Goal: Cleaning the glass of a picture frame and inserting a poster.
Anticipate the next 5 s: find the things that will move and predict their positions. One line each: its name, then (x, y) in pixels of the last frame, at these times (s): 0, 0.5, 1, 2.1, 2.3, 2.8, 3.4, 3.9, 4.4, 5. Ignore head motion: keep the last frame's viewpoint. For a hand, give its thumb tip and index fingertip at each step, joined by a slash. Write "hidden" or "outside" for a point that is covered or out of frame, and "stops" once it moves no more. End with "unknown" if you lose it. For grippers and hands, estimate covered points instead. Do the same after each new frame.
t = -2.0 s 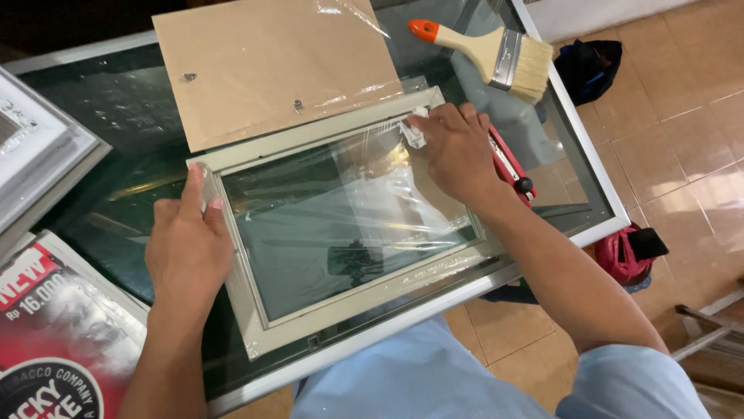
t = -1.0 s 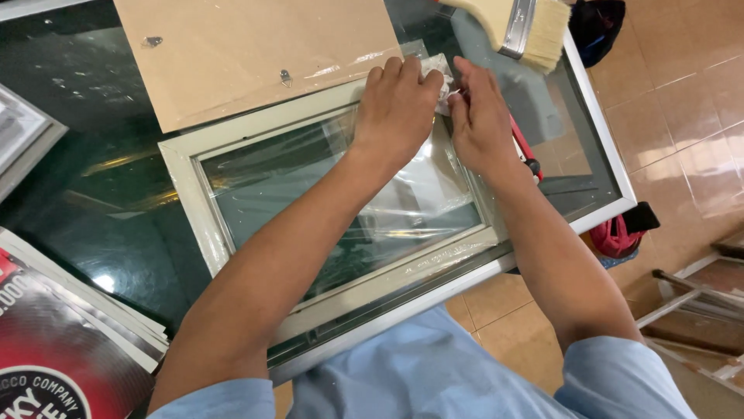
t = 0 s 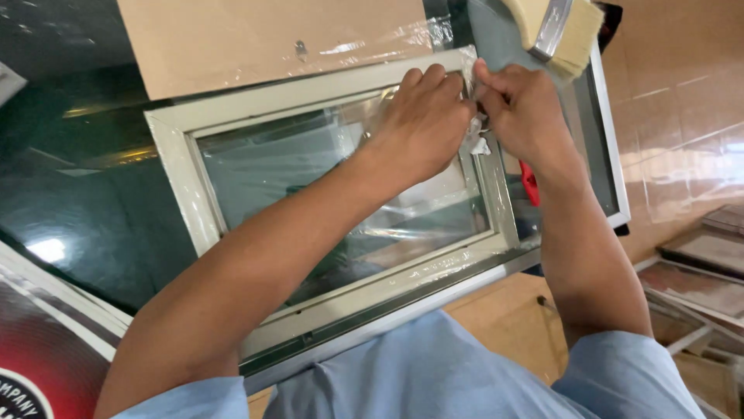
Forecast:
crumpled white tissue: (477, 135) (489, 217) (595, 182) outside stops
wide paintbrush with orange handle tip: (541, 21) (541, 21) (541, 21) outside outside (376, 105) (379, 247) (509, 157) (339, 328) (577, 235)
left hand: (447, 120)/(453, 118) (480, 199)/(475, 197) (495, 167)/(491, 159) (320, 361)/(224, 307) (323, 365)/(224, 307) (321, 365)/(214, 308) (322, 365)/(194, 314) (319, 365)/(197, 311) (292, 357)/(198, 310) (316, 350)/(195, 302)
right hand: (480, 83)/(476, 89) (471, 94)/(474, 84) (503, 191)/(496, 121) (552, 47)/outside outside (377, 200)/(354, 125) (343, 335)/(348, 271) (491, 233)/(494, 174) outside/(296, 353) (573, 272)/(557, 251)

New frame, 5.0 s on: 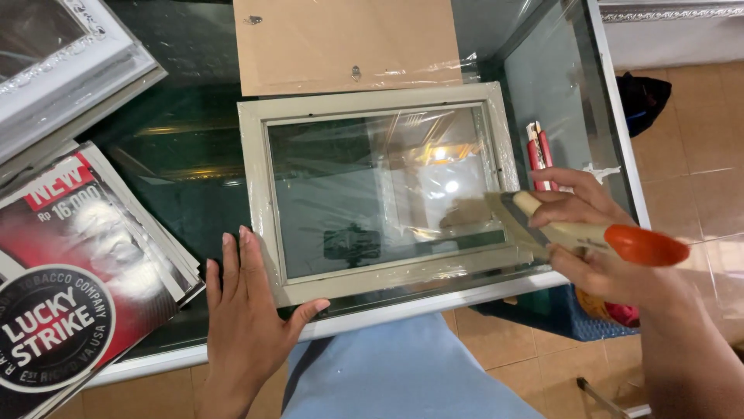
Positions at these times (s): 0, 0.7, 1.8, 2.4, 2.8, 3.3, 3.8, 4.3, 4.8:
wide paintbrush with orange handle tip: (558, 228) (510, 92) (372, 143) (298, 162) (260, 140) (547, 108) (366, 113) (287, 192) (585, 77)
left hand: (326, 300)/(243, 238) (320, 303)/(242, 237) (321, 316)/(249, 248) (324, 316)/(245, 248) (325, 318)/(246, 251) (323, 314)/(243, 245) (326, 312)/(248, 244) (326, 309)/(244, 241) (305, 298)/(254, 234)
right hand: (551, 256)/(535, 232) (483, 103)/(477, 79) (374, 172)/(363, 142) (310, 190)/(344, 180) (301, 142)/(265, 129) (548, 124)/(548, 103) (361, 131)/(377, 91) (287, 216)/(274, 169) (536, 96)/(544, 44)

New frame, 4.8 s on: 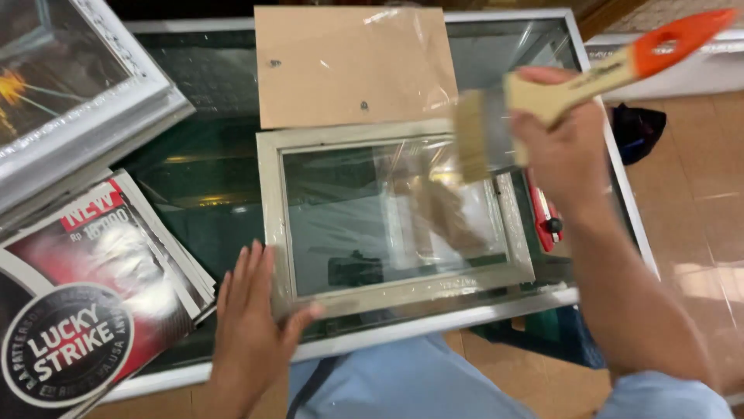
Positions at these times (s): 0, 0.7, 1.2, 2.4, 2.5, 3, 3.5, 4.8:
wide paintbrush with orange handle tip: (558, 102) (564, 76) (479, 20) (530, 99) stops
left hand: (316, 311)/(269, 252) (281, 180)/(260, 130) (297, 183)/(267, 126) (331, 165)/(303, 124) (327, 160)/(301, 125) (315, 151)/(305, 120) (341, 313)/(334, 304) unknown
right hand: (518, 120)/(520, 77) (546, 96)/(548, 58) (478, 30)/(482, 8) (428, 158)/(430, 123) (424, 146)/(427, 113) (431, 136)/(422, 118) (446, 293)/(452, 276) (339, 160)/(331, 131)

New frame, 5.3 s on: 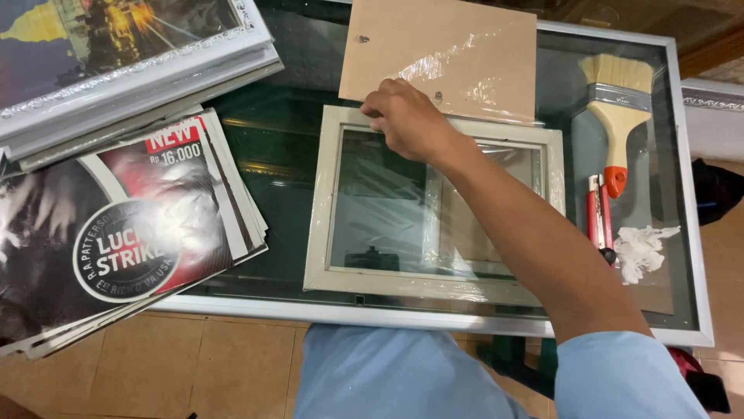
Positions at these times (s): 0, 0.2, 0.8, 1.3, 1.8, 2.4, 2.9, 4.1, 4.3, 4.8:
double-sided poster with Lucky Strike ad and night city scene: (107, 233) (188, 229) (431, 216) (453, 167) (456, 144) (442, 125) (425, 193) (438, 210) (445, 183) (424, 202)
right hand: (376, 121)/(367, 112) (375, 137)/(366, 109) (546, 165)/(546, 148) (576, 191)/(581, 192) (592, 185)/(658, 145) (585, 140)/(582, 162) (567, 201)/(565, 166) (514, 216)/(584, 164) (539, 197)/(573, 155) (515, 203)/(576, 152)

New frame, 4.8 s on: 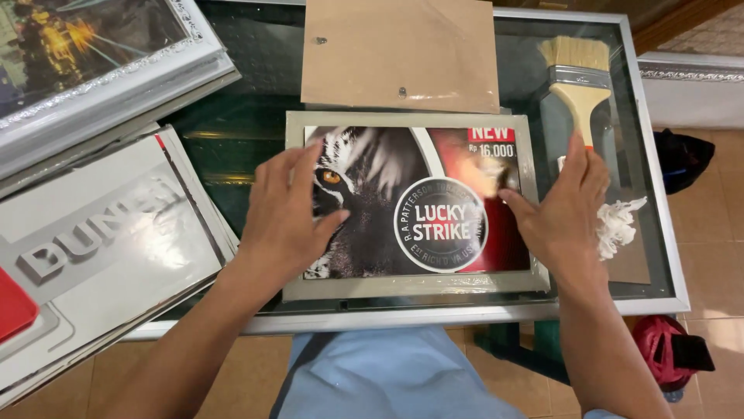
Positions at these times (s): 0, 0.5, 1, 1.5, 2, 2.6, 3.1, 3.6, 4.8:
left hand: (345, 213)/(320, 144) (411, 197)/(404, 147) (392, 197)/(361, 140) (355, 198)/(346, 141) (330, 249)/(304, 193) (322, 273)/(295, 220) (307, 253)/(299, 201) (328, 252)/(336, 210) (316, 76)/(282, 64)
right hand: (502, 195)/(559, 139) (414, 183)/(418, 143) (455, 194)/(474, 135) (473, 208)/(483, 142) (356, 175)/(340, 153) (325, 178)/(308, 154) (340, 270)/(322, 258) (483, 277)/(471, 261) (494, 96)/(516, 73)

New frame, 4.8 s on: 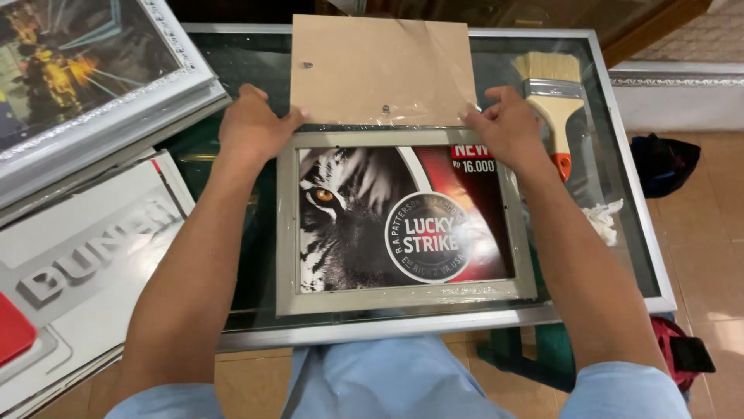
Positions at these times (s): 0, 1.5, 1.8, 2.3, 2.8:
clear plastic film: (386, 99) (397, 193) (395, 217) stops
left hand: (298, 111)/(265, 101) (305, 256)/(326, 243) (356, 314)/(358, 259) (372, 316)/(374, 268) (373, 298)/(356, 257)
right hand: (468, 119)/(487, 96) (521, 228)/(500, 218) (492, 285)/(474, 254) (448, 315)/(440, 265) (447, 311)/(443, 273)

